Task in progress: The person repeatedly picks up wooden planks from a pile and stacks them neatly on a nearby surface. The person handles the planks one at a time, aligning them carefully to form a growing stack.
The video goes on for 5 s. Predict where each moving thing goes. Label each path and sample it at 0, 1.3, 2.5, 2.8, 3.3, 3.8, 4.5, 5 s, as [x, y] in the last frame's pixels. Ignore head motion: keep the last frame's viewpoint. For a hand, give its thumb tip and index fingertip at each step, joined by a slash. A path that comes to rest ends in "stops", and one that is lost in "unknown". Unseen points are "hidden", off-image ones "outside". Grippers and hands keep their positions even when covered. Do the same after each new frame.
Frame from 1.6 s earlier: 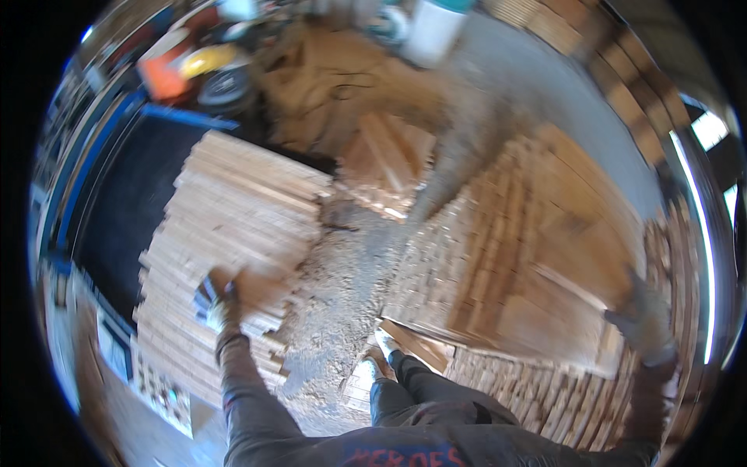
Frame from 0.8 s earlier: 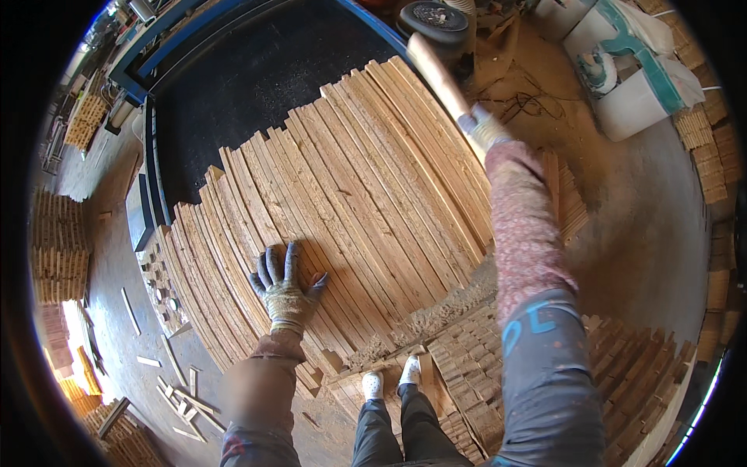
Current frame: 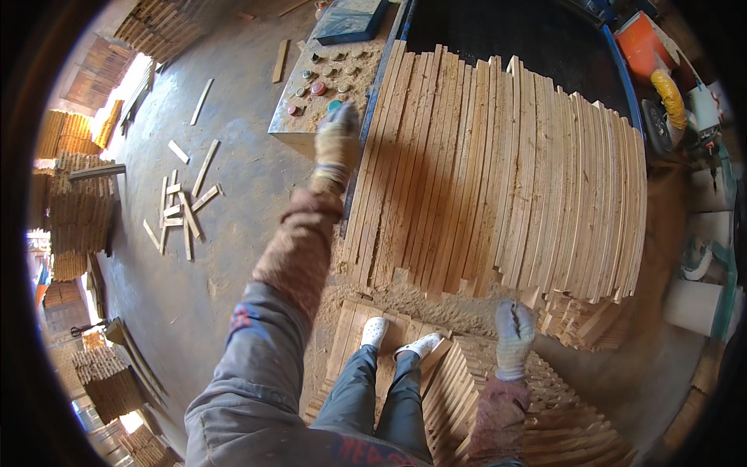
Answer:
left hand: [357, 118]/[358, 107] [471, 268]/[489, 242] outside outside outside outside unknown
right hand: [507, 310]/[504, 305] outside unknown

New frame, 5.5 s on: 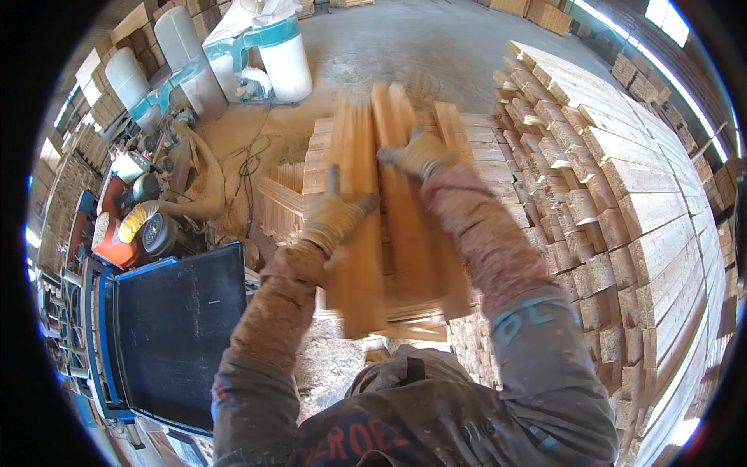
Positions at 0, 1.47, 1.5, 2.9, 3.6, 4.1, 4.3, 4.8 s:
bundle of wooden planks: [354, 212] [218, 413] [221, 416] [193, 408] stops
bundle of wooden planks: [414, 201] [221, 367] [223, 372] [210, 404] stops
small bundle of wooden planks: hidden hidden hidden [401, 296] [397, 256] [280, 343] [278, 352] [202, 344]
bundle of wooden planks: hidden hidden hidden [404, 239] [404, 239] [396, 203] [402, 202] [387, 170]
left hand: [380, 202]/[332, 166] [227, 405]/[217, 402] [230, 409]/[220, 409] [411, 296]/[420, 269] [403, 284]/[415, 246] [268, 389]/[262, 343] [245, 405]/[231, 359] [214, 372]/[207, 366]
right hand: [394, 145]/[423, 128] [213, 340]/[228, 348] [214, 348]/[228, 355] [461, 254]/[466, 218] [425, 207]/[418, 172] [395, 234]/[373, 190] [409, 225]/[389, 179] [414, 184]/[388, 152]

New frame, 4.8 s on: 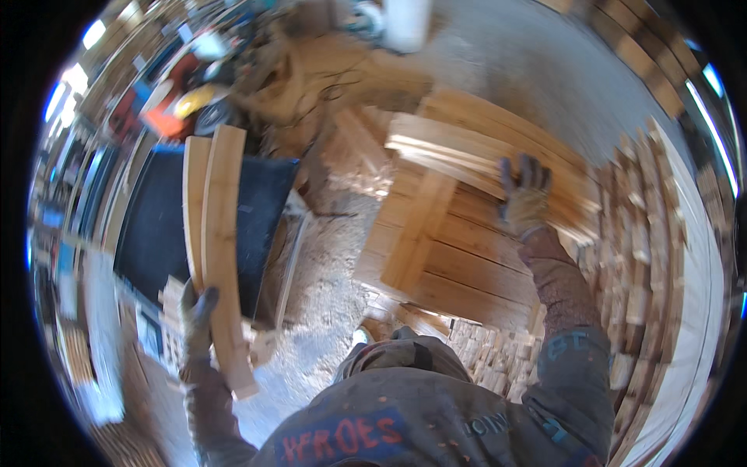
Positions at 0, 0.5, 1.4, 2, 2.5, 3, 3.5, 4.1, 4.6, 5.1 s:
small bundle of wooden planks: [216, 257] [218, 285] [203, 290] [201, 281] stops
bundle of wooden planks: [490, 169] [290, 174] [211, 268] stops
small bundle of wooden planks: [502, 140] [502, 140] [502, 140] [502, 140] [483, 175] [406, 153] [453, 199] [483, 226] [371, 187] [207, 243]
small bundle of wooden planks: [508, 123] [508, 123] [508, 123] [508, 123] [510, 123] [510, 135] [546, 240] [514, 235] [409, 169] [224, 222]
left hand: [213, 287]/[208, 276] [216, 279]/[211, 293] [224, 283]/[207, 282] [448, 185]/[460, 158] [478, 206]/[488, 182] [363, 196]/[366, 193] [457, 201]/[435, 166] [506, 233]/[478, 211] [404, 208]/[365, 185] [225, 236]/[212, 246]
right hand: [508, 197]/[504, 154] [318, 202]/[294, 143] [215, 276]/[214, 257] [492, 97]/[511, 92] [513, 117]/[521, 129] [508, 139]/[510, 129] [547, 215]/[566, 217] [515, 212]/[549, 201] [410, 193]/[421, 182] [220, 221]/[229, 202]

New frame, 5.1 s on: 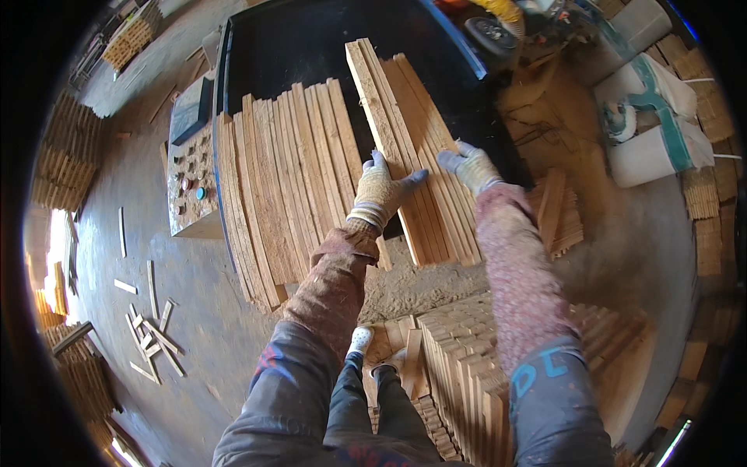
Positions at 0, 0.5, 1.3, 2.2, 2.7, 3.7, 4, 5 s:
small bundle of wooden planks: [391, 152] [364, 166] [379, 162] stops
small bundle of wooden planks: [434, 158] [405, 160] stops
thick bundle of wooden planks: hidden hidden [528, 460] [561, 444] [553, 454] [544, 455] [535, 466] [546, 451]
thick bundle of wooden planks: [643, 406] [643, 406] [643, 406] [634, 377] [630, 376] [618, 402] [654, 395] [641, 414]
left hand: [430, 183]/[390, 161] [393, 196]/[380, 173] outside outside/[571, 457] outside/[567, 462] outside/[552, 462] outside outside/[568, 463]
right hand: [439, 156]/[459, 146] [402, 171]/[420, 160] outside [645, 371]/[642, 375] [633, 391]/[630, 379] [593, 438]/[629, 389] [635, 420]/[663, 379] [588, 446]/[589, 418]

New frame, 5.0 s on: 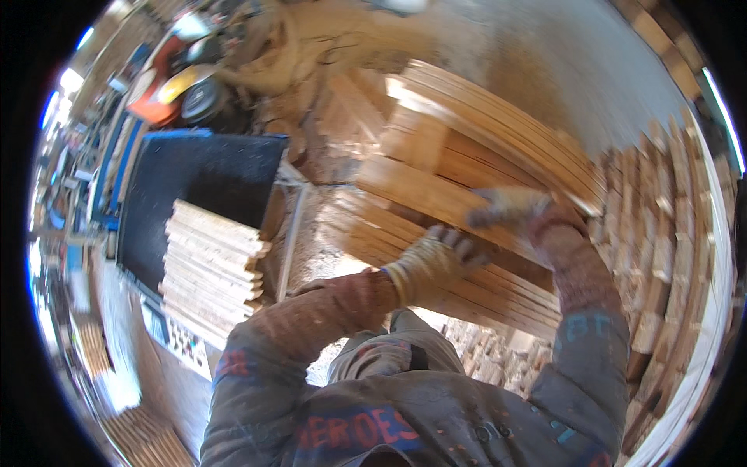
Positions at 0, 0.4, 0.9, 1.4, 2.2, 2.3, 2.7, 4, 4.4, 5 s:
thick bundle of wooden planks: [444, 266] [445, 223] [441, 230] [426, 216] [235, 188] [238, 190] [230, 201] [232, 194] stops
thick bundle of wooden planks: [496, 131] [496, 131] [470, 163] [438, 156] [235, 160] [233, 163] [225, 167] [231, 171] stops
wooden plank: [455, 207] [464, 196] [445, 197] [383, 201] hidden hidden hidden hidden hidden hidden
flat wooden plank: [414, 152] [414, 152] [414, 152] hidden hidden hidden hidden [408, 173] [267, 151] [267, 151]
small bundle of pale wooden planks: hidden hidden hidden hidden hidden hidden hidden [528, 227] [570, 254] [530, 173]
left hand: [443, 295]/[485, 254] [445, 256]/[489, 215] [469, 268]/[443, 255] [449, 245]/[434, 217] [220, 204]/[201, 205] [221, 206]/[200, 207] [230, 209]/[206, 203] [226, 231]/[209, 231] [224, 231]/[209, 231] [224, 241]/[205, 244]
right hand: [469, 222]/[462, 194] [479, 198]/[484, 169] [489, 160]/[508, 164] [496, 173]/[492, 147] [223, 164]/[239, 138] [226, 171]/[243, 137] [222, 178]/[236, 145] [412, 178]/[458, 152] [557, 251]/[582, 240] [538, 180]/[553, 166]

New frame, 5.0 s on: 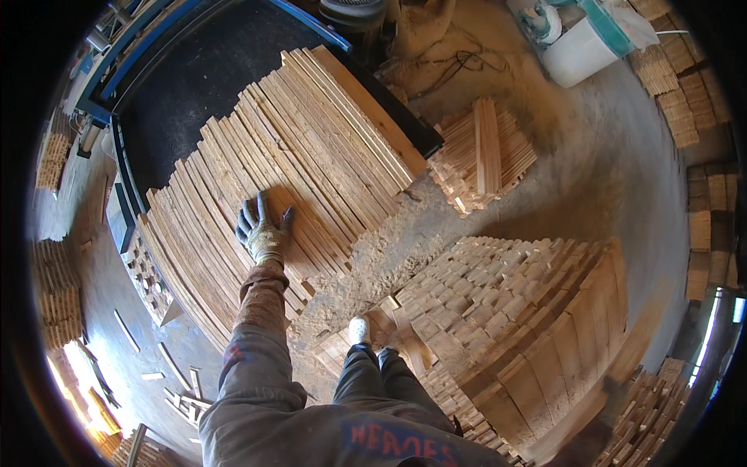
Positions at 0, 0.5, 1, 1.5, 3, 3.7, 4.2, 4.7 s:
small bundle of pale wooden planks: [613, 374] [442, 102] [442, 129] [361, 82] [262, 4] stops
left hand: [289, 213]/[258, 195] [284, 213]/[253, 195] [288, 215]/[257, 196] [293, 216]/[260, 196] [171, 281]/[159, 281] [319, 381]/[310, 371] [516, 330]/[529, 308] [503, 444]/[532, 415]
right hand: [610, 377]/[620, 369] [443, 133]/[468, 109] [420, 139]/[446, 134] [351, 100]/[386, 79] [446, 234]/[447, 198] [658, 343]/[673, 311] [583, 403]/[596, 394] [620, 334]/[629, 319]

